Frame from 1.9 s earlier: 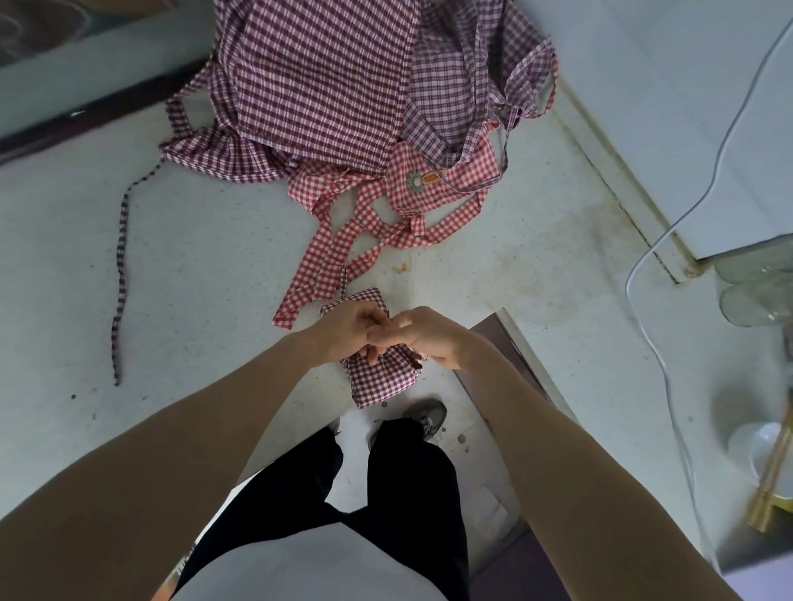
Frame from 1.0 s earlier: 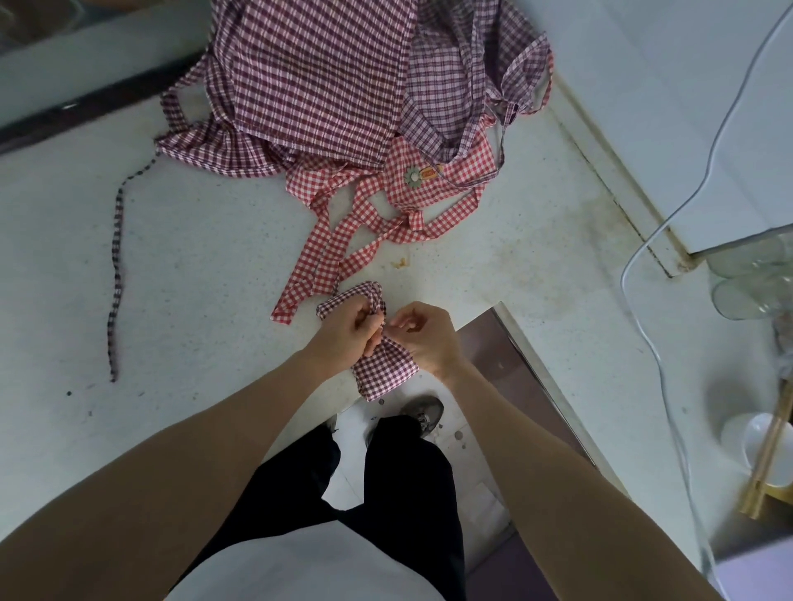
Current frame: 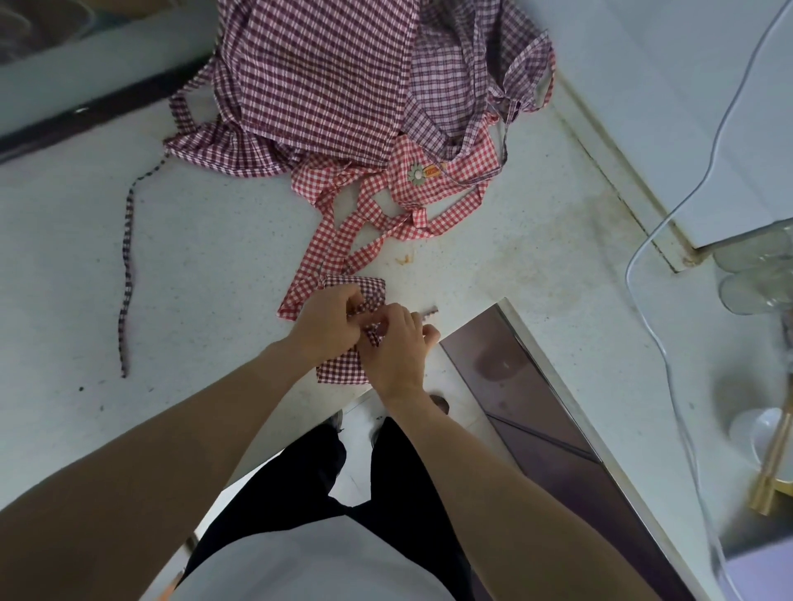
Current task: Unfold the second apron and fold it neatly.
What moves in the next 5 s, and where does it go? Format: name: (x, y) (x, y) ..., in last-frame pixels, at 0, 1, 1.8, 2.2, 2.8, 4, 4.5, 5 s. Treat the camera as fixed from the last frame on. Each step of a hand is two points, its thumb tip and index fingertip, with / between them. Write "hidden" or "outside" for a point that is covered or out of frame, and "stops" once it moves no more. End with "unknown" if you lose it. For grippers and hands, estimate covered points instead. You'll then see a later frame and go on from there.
small folded checked apron bundle: (353, 335) (353, 332) (360, 328) (347, 297) (346, 301) (360, 303) (496, 241) (757, 93)
left hand: (365, 312)/(359, 308) (364, 294)/(354, 308) (368, 283)/(359, 294) (337, 248)/(331, 264) (323, 242)/(318, 264) (331, 239)/(340, 248) (516, 174)/(511, 190) outside
right hand: (361, 329)/(372, 323) (363, 325)/(370, 327) (387, 310)/(376, 323) (377, 321)/(378, 334) (384, 297)/(401, 318) (373, 296)/(395, 344) (571, 238)/(563, 251) outside

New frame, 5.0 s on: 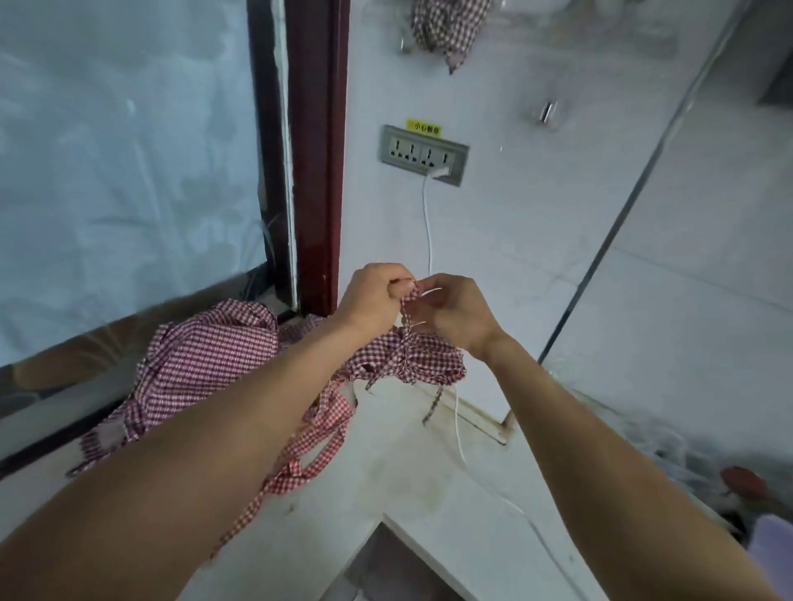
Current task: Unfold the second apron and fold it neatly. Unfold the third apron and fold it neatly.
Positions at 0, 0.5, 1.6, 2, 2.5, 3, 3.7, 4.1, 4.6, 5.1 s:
small folded checked apron bundle: (406, 356) (435, 242) (403, 100) (402, 126) (392, 118) stops
red plaid apron with zip pocket: (198, 359) (198, 359) (198, 359) (198, 359) (198, 359) (201, 323) (198, 356) (196, 312) (231, 356) outside
left hand: (402, 288)/(410, 298) (421, 154)/(423, 173) (403, 20)/(396, 36) (396, 57)/(392, 59) (327, 151)/(324, 154) (219, 363)/(214, 359) (220, 449)/(198, 410) (202, 377)/(208, 385) (184, 333)/(195, 320) (268, 405)/(278, 413)
right hand: (408, 317)/(409, 305) (432, 164)/(435, 175) (408, 19)/(408, 20) (417, 51)/(413, 59) (332, 144)/(329, 141) (243, 379)/(247, 375) (231, 410)/(242, 392) (254, 325)/(251, 316) (315, 308)/(314, 299) (303, 380)/(300, 370)

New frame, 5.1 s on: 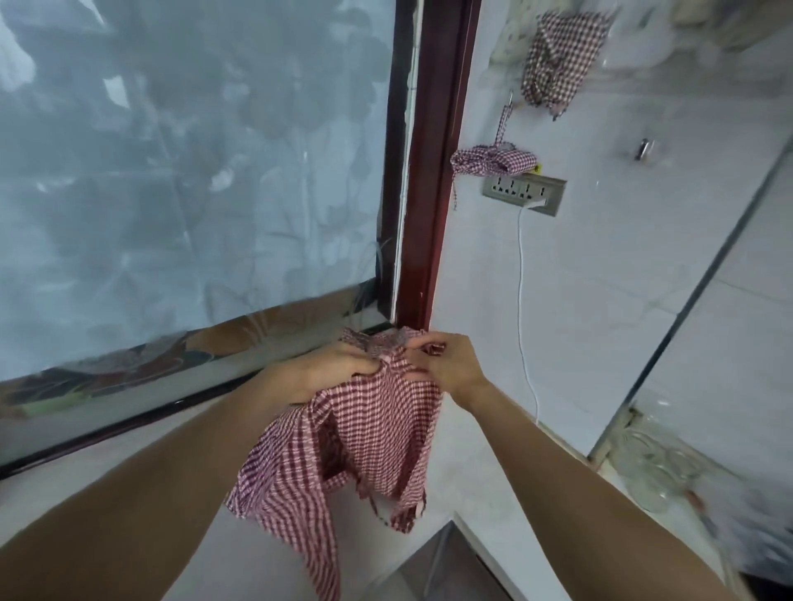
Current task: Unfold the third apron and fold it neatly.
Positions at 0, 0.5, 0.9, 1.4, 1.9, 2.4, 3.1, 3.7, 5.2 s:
red plaid apron with zip pocket: (359, 434) (302, 405) (277, 343) (306, 308) (280, 407) (355, 408) (327, 452) (350, 502) (369, 443)
left hand: (378, 364)/(384, 373) (258, 400)/(259, 409) (217, 285)/(223, 287) (252, 217)/(250, 237) (358, 287)/(368, 298) (356, 434)/(352, 406) (375, 370)/(381, 368) (380, 414)/(381, 426) (337, 284)/(324, 281)
right hand: (404, 353)/(403, 345) (434, 329)/(436, 311) (481, 277)/(472, 268) (472, 267)/(508, 246) (367, 324)/(365, 339) (419, 296)/(406, 310) (349, 441)/(389, 416) (456, 416)/(466, 420) (516, 309)/(512, 304)

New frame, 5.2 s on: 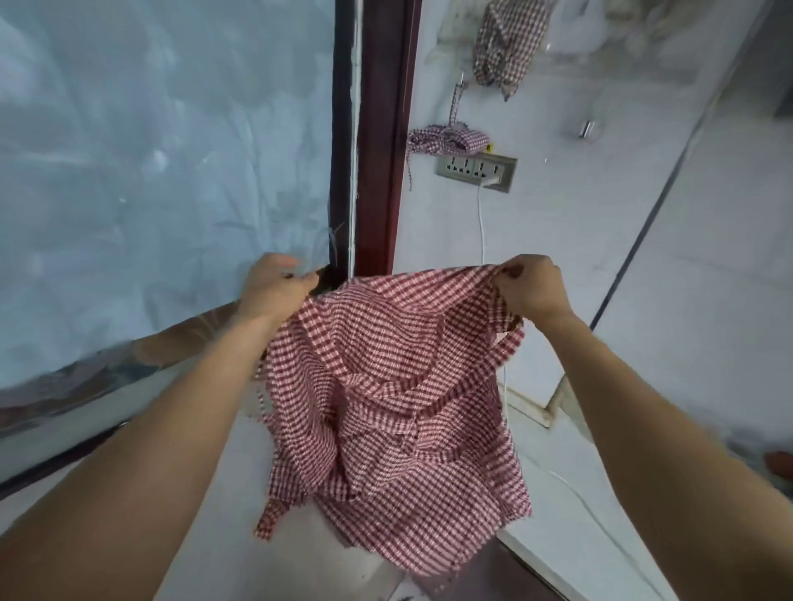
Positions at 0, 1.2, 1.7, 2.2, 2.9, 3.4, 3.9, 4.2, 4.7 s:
red plaid apron with zip pocket: (403, 421) (383, 388) (373, 380) (315, 329) (418, 291) (428, 306) (420, 317) (431, 316) (439, 311)
left hand: (325, 270)/(308, 268) (339, 230)/(324, 227) (403, 252)/(370, 264) (352, 129)/(358, 126) (320, 134)/(321, 140) (258, 112)/(254, 111) (325, 146)/(308, 81) (426, 149)/(415, 148) (394, 131)/(400, 142)
right hand: (503, 279)/(496, 276) (436, 230)/(436, 236) (397, 211)/(386, 220) (382, 206)/(376, 174) (404, 100)/(401, 116) (467, 101)/(476, 111) (458, 99)/(462, 115) (422, 112)/(434, 135) (452, 101)/(455, 130)

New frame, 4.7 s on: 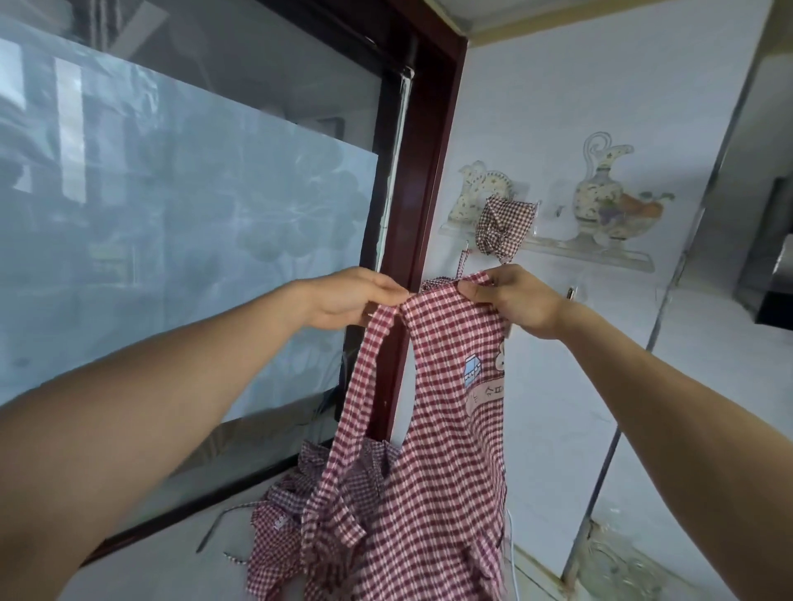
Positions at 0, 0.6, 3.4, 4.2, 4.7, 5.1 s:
red plaid apron with zip pocket: (440, 459) (362, 493) outside outside outside outside
left hand: (410, 304)/(414, 310) (432, 289)/(431, 284) outside (259, 569)/(275, 591) outside outside
right hand: (455, 287)/(458, 305) (409, 315)/(429, 321) outside outside outside outside

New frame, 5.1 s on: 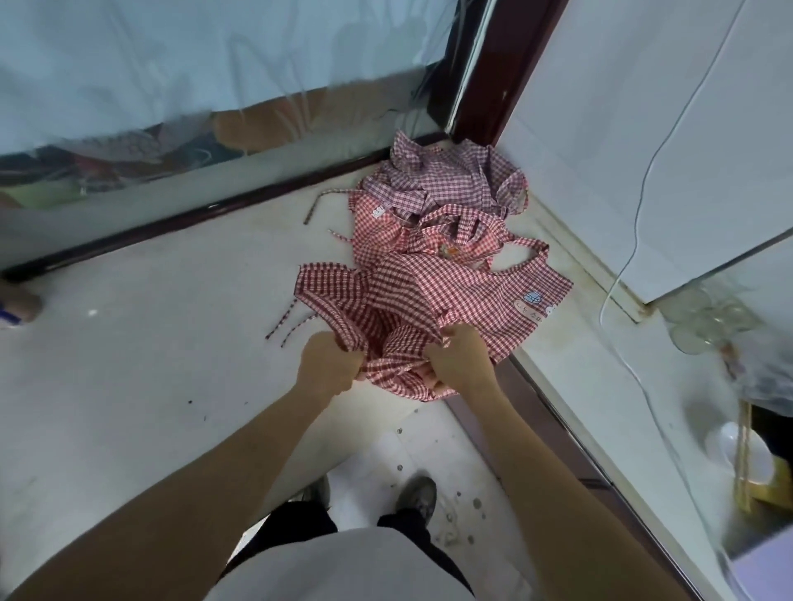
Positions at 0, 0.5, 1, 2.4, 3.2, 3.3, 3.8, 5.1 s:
red plaid apron with zip pocket: (428, 316) (384, 339) (373, 341) (385, 341) (363, 349) (363, 348) (357, 343) (355, 336)
left hand: (359, 353)/(357, 361) (301, 452)/(297, 458) (295, 329)/(314, 352) (258, 326)/(254, 327) (227, 343)/(225, 345) (229, 349)/(225, 347) (238, 327)/(231, 330) (244, 316)/(241, 299)
right hand: (434, 349)/(435, 345) (347, 377)/(347, 352) (327, 382)/(324, 430) (355, 359)/(384, 324) (314, 321)/(293, 293) (324, 329)/(304, 296) (304, 298)/(322, 300) (324, 293)/(311, 279)

